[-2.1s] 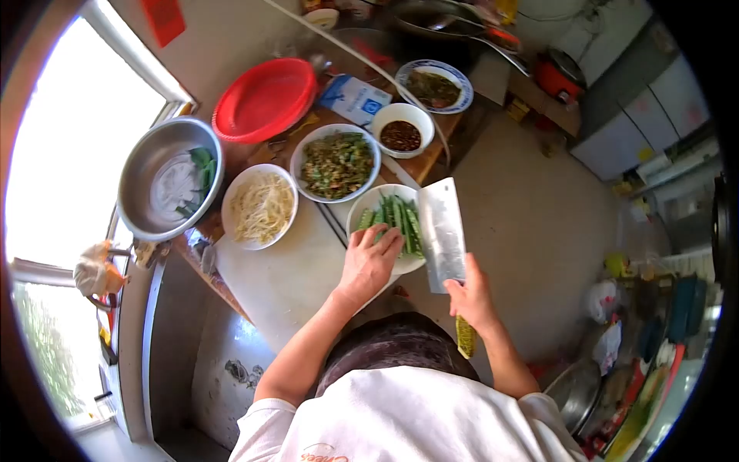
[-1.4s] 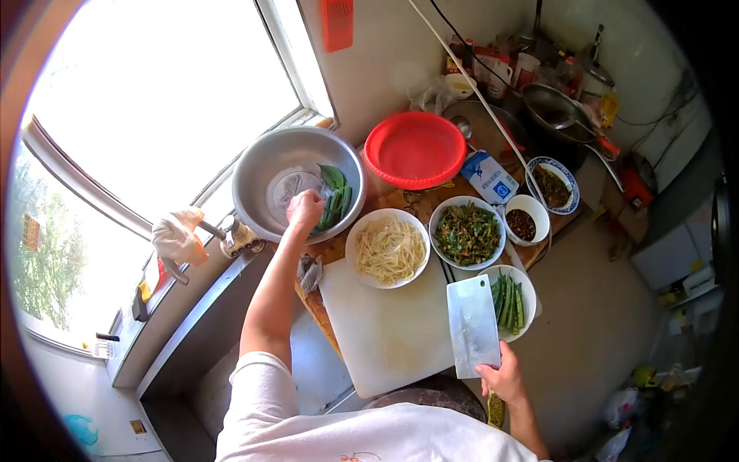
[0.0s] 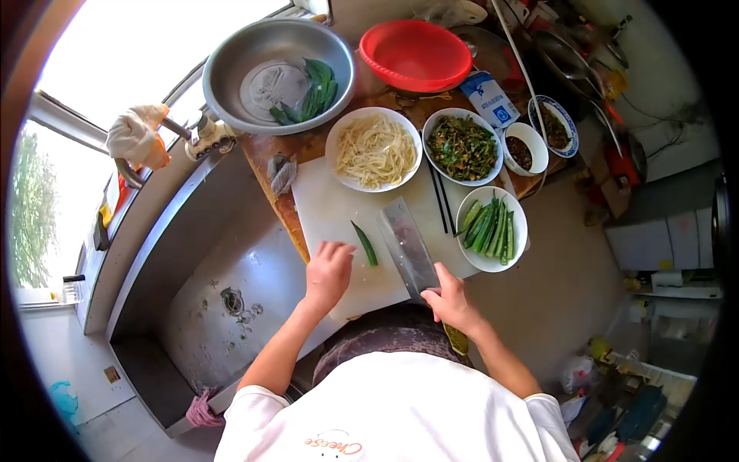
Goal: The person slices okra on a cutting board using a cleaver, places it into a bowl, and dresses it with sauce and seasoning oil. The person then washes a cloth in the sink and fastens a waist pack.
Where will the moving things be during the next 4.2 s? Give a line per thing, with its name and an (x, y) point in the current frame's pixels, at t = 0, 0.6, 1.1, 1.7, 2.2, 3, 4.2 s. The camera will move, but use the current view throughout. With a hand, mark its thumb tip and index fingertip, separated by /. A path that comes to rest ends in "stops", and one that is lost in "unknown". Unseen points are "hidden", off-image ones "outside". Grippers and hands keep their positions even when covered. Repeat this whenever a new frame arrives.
cleaver with yellow-green handle: (409, 248) (390, 251) (385, 252) (383, 258) (410, 258) (525, 265) (496, 241)
green okra pod: (365, 244) (363, 240) (360, 240) (358, 242) (362, 245) (487, 223) hidden
left hand: (348, 257)/(353, 246) (365, 246)/(355, 240) (362, 250)/(354, 241) (360, 250)/(351, 241) (364, 253)/(351, 242) (482, 226)/(484, 215) (334, 94)/(322, 91)
right hand: (425, 293)/(430, 270) (411, 287)/(413, 266) (407, 291)/(410, 271) (410, 296)/(412, 270) (423, 296)/(423, 270) (516, 302)/(524, 282) (491, 284)/(499, 263)

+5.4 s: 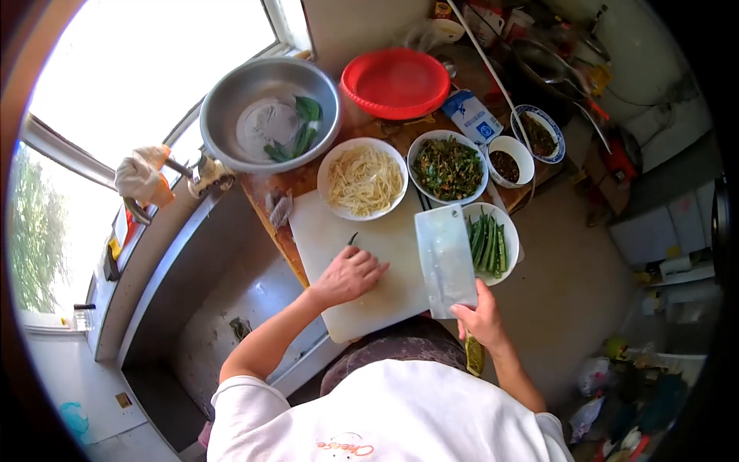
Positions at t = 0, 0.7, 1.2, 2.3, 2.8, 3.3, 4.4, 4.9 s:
cleaver with yellow-green handle: (446, 261) (380, 269) (376, 266) (368, 258) (358, 254) (368, 270) (416, 283) (387, 299)
okra pod with brownish insides: (353, 240) (365, 264) (365, 267) (360, 273) (359, 273) (357, 271) (381, 272) (352, 293)
left hand: (367, 283)/(381, 268) (354, 276)/(356, 270) (350, 275)/(356, 268) (350, 273)/(352, 270) (349, 273)/(349, 271) (345, 275)/(346, 271) (372, 272)/(369, 262) (328, 298)/(333, 286)
right hand: (453, 307)/(456, 283) (409, 297)/(407, 282) (402, 298)/(402, 278) (396, 291)/(395, 274) (385, 284)/(384, 261) (400, 302)/(398, 275) (430, 320)/(425, 294) (416, 330)/(401, 306)

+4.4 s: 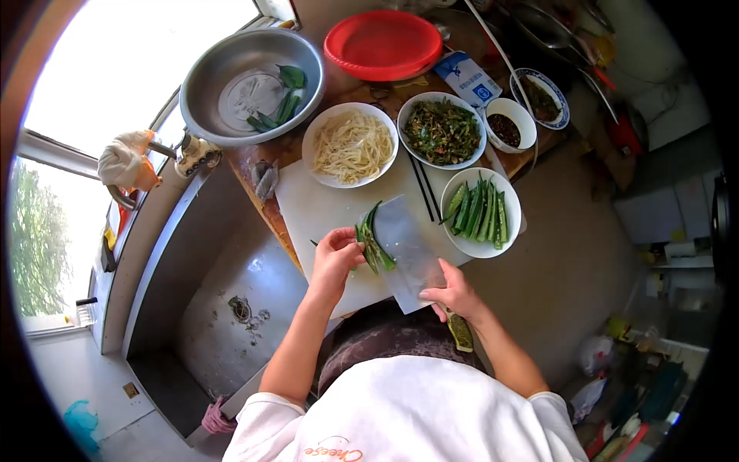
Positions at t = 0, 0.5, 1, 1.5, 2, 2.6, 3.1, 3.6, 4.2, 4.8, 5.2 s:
cleaver with yellow-green handle: (408, 254) (374, 272) (312, 284) (296, 297) (297, 282) (328, 242) (320, 240) (313, 234) (345, 212) (363, 248) (391, 245)
okra pod with brownish insides: (372, 243) (357, 269) (332, 295) (325, 306) (302, 310) (286, 294) stops
green okra pod: (315, 244) (315, 244) (315, 244) (315, 244) (315, 244) (315, 244) (301, 256) (320, 257) (334, 254) (335, 250) (369, 241)
left hand: (359, 243)/(357, 232) (312, 272)/(317, 259) (255, 298)/(258, 286) (245, 317)/(255, 304) (242, 329)/(246, 315) (323, 264)/(320, 265) (327, 255)/(322, 255) (331, 258)/(324, 254) (327, 263)/(317, 258) (339, 259)/(320, 249) (378, 254)/(358, 234)
right hand: (423, 295)/(417, 266) (406, 306)/(391, 280) (343, 306)/(327, 288) (327, 310)/(314, 296) (322, 312)/(315, 282) (365, 276)/(357, 256) (359, 270)/(348, 252) (348, 265)/(342, 249) (367, 257)/(373, 234) (374, 285)/(376, 260) (401, 292)/(405, 266)

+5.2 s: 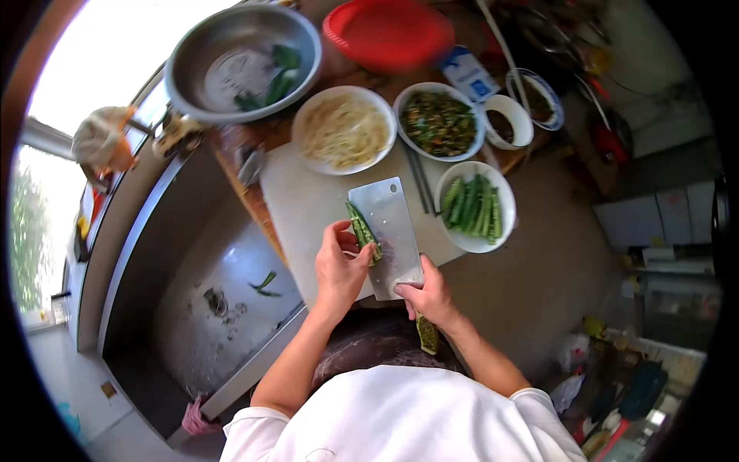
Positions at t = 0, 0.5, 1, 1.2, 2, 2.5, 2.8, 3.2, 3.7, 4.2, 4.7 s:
cleaver with yellow-green handle: (387, 237) (534, 224) (273, 227) (199, 266) (167, 249) (169, 238) (172, 255) (184, 231) (196, 247) (242, 217) (335, 229)
green okra pod: (364, 232) (474, 204) hidden hidden hidden hidden hidden hidden hidden hidden hidden
left hand: (372, 246)/(351, 224) (463, 197)/(458, 193) (307, 250)/(314, 254) (217, 264)/(221, 253) (169, 249)/(175, 245) (179, 251)/(193, 255) (187, 244)/(184, 223) (170, 260)/(166, 254) (211, 216)/(197, 197) (215, 243)/(215, 243) (179, 120)/(181, 103)
right hand: (397, 287)/(400, 259) (519, 268)/(530, 251) (335, 264)/(319, 249) (234, 280)/(223, 271) (180, 114)/(173, 116) (203, 237)/(198, 231) (216, 250)/(206, 247) (231, 252)/(212, 232) (221, 266)/(219, 251) (303, 266)/(281, 230) (387, 291)/(374, 257)

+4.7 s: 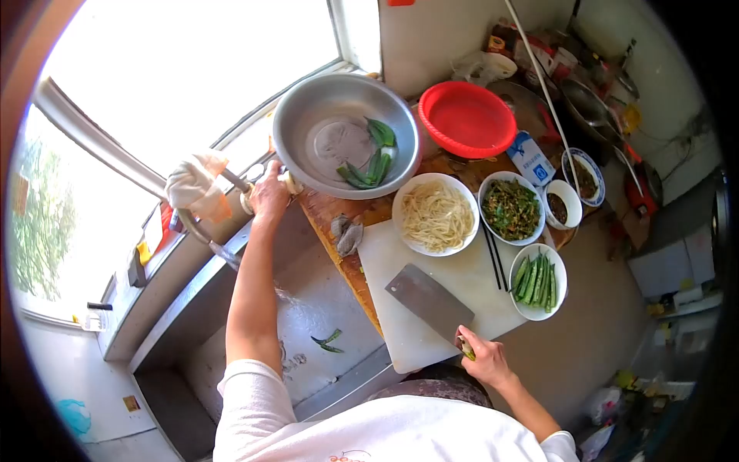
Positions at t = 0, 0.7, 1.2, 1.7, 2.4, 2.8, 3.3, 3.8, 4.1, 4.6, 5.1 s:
cleaver with yellow-green handle: (430, 303) (448, 302) (456, 303) (452, 302) (471, 302) (480, 298) (478, 296) (478, 295) (479, 293) (488, 301) (486, 312)
green okra pod: hidden hidden hidden hidden (400, 261) (430, 295) stops
handful of okra pods: (381, 139) (381, 139) (381, 139) (381, 139) (381, 139) (381, 139) (383, 154) (390, 161) (366, 150) (406, 263) (395, 270)
left hand: (279, 181)/(280, 164) (382, 157)/(362, 152) (393, 170)/(380, 147) (368, 174)/(379, 167) (392, 270)/(407, 257) (435, 261)/(439, 256) (378, 148)/(385, 136) (393, 169)/(382, 156) (372, 165)/(363, 150) (409, 277)/(397, 256) (411, 293)/(413, 285)
right hand: (469, 354)/(463, 327) (487, 348)/(480, 323) (492, 348)/(485, 322) (490, 349)/(484, 323) (502, 351)/(499, 325) (501, 353)/(502, 326) (502, 348)/(503, 321) (502, 346)/(502, 320) (502, 348)/(501, 320) (505, 358)/(508, 334) (507, 355)/(506, 349)

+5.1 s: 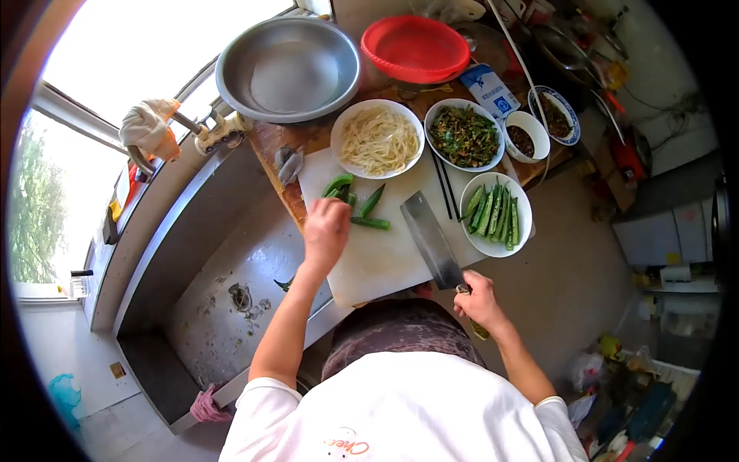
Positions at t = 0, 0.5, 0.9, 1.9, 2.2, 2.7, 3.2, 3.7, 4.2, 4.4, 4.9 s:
cleaver with yellow-green handle: (431, 240) (426, 243) (404, 251) (403, 254) (435, 260) (449, 272) (525, 248) (536, 253) (534, 246) (472, 241) (411, 248)
green okra pod: (369, 222) (385, 249) (383, 251) (377, 252) (378, 252) (420, 240) (479, 208) (492, 207) (477, 206) stops
short dark okra pod: (372, 201) (372, 201) (372, 201) (372, 201) (372, 201) (372, 201) (372, 201) (372, 201) (369, 212) (368, 216) (384, 238)
left hand: (344, 215)/(345, 206) (368, 268)/(376, 251) (371, 263)/(376, 250) (369, 265)/(371, 257) (377, 261)/(364, 255) (423, 249)/(411, 232) (473, 205)/(473, 198) (497, 200)/(493, 195) (413, 194)/(410, 192) (376, 223)/(368, 217) (384, 239)/(374, 234)
right hand: (456, 292)/(455, 285) (459, 285)/(458, 273) (451, 279)/(442, 266) (443, 285)/(441, 268) (456, 299)/(453, 272) (462, 314)/(459, 291) (523, 290)/(526, 273) (533, 295)/(535, 278) (532, 294)/(537, 276) (485, 291)/(492, 280) (434, 290)/(439, 262)

